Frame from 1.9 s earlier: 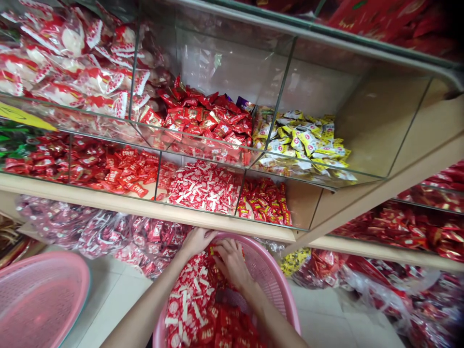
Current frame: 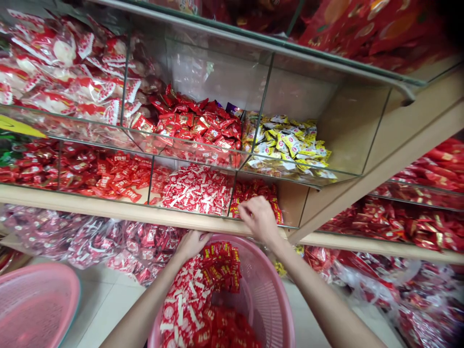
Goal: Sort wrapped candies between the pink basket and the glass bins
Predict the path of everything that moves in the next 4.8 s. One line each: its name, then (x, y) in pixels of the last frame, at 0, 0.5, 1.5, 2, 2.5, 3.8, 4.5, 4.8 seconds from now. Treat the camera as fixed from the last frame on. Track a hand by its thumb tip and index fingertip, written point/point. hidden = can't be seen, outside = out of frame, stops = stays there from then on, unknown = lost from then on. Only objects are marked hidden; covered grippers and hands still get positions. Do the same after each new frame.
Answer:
right hand: (239, 211)/(239, 213) (254, 213)/(261, 214) (252, 209)/(249, 203) (248, 205)/(252, 204) (228, 267)/(232, 268) (237, 273)/(232, 271) (235, 272)/(233, 274) (231, 272)/(229, 274)

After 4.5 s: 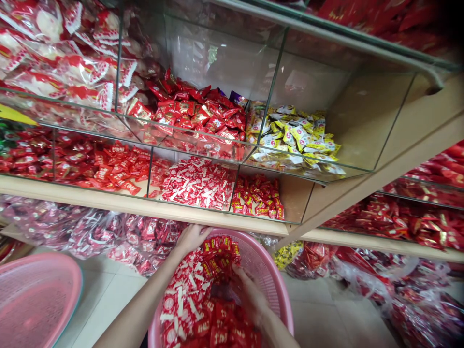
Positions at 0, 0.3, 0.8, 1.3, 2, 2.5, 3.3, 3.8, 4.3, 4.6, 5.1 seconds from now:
right hand: (235, 266)/(233, 267) (231, 266)/(229, 268) (233, 273)/(235, 274) (233, 268)/(236, 261) (229, 268)/(231, 262) (215, 279)/(216, 270) (232, 268)/(234, 258) (222, 271)/(223, 261) (207, 270)/(212, 261) (231, 268)/(231, 265) (221, 266)/(220, 257)

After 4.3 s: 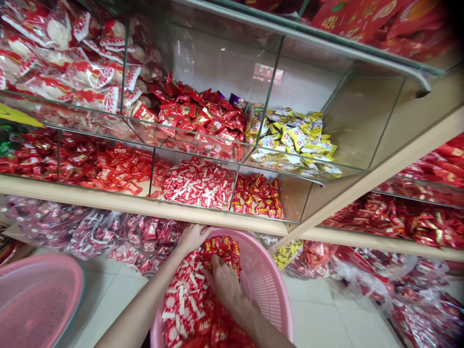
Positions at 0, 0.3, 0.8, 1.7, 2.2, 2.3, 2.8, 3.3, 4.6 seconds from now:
right hand: (208, 270)/(212, 261) (231, 267)/(231, 265) (221, 265)/(220, 256) (218, 241)/(228, 238) (238, 283)/(234, 266) (237, 285)/(232, 265) (239, 280)/(227, 263) (228, 269)/(218, 255) (244, 199)/(254, 198)

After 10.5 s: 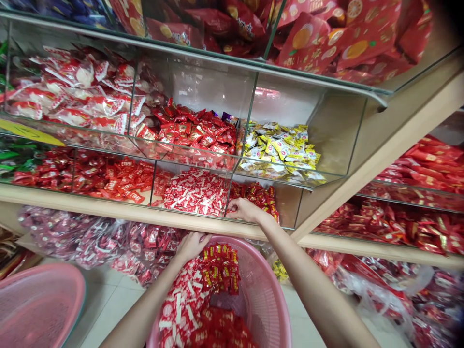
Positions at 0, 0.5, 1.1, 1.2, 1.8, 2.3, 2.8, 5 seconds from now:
red and yellow wrapped candy: (232, 208) (239, 234) hidden hidden hidden hidden hidden hidden
right hand: (228, 217)/(231, 215) (242, 235)/(241, 230) (231, 270)/(233, 274) (227, 269)/(230, 274) (225, 276)/(231, 277) (228, 278)/(233, 282) (244, 274)/(246, 278) (228, 295)/(225, 295)

